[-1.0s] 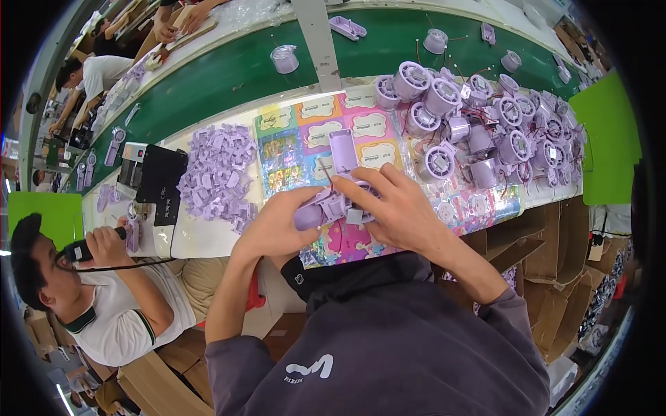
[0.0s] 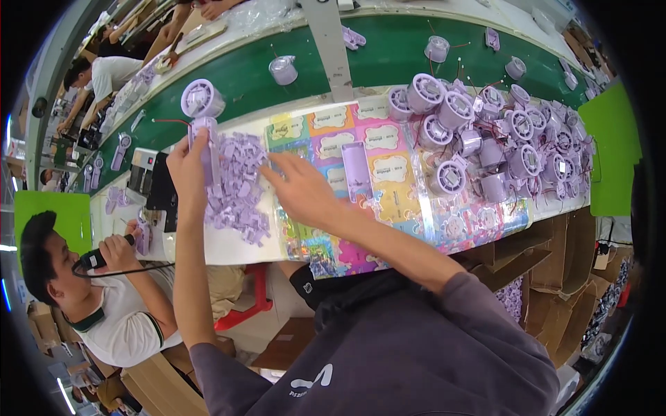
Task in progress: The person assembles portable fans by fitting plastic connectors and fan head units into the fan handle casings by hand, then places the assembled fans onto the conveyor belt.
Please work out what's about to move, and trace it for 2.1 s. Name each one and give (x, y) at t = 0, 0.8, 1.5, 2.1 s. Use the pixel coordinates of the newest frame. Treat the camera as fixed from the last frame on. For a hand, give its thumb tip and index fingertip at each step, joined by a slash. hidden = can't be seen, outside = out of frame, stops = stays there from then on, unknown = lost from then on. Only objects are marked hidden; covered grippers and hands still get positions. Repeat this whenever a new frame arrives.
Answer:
assembled purple handheld fan: (203, 125) (226, 85) (206, 93) (206, 93)
round purple fan head with wires: (283, 70) (283, 70) (247, 98) (301, 214)
small purple plastic connector: hidden hidden (272, 175) (311, 183)
left hand: (204, 130)/(211, 134) (221, 68)/(206, 66) (228, 85)/(248, 84) (279, 186)/(293, 181)
right hand: (284, 188)/(265, 166) (268, 191)/(261, 182) (280, 188)/(277, 180) (325, 187)/(322, 173)

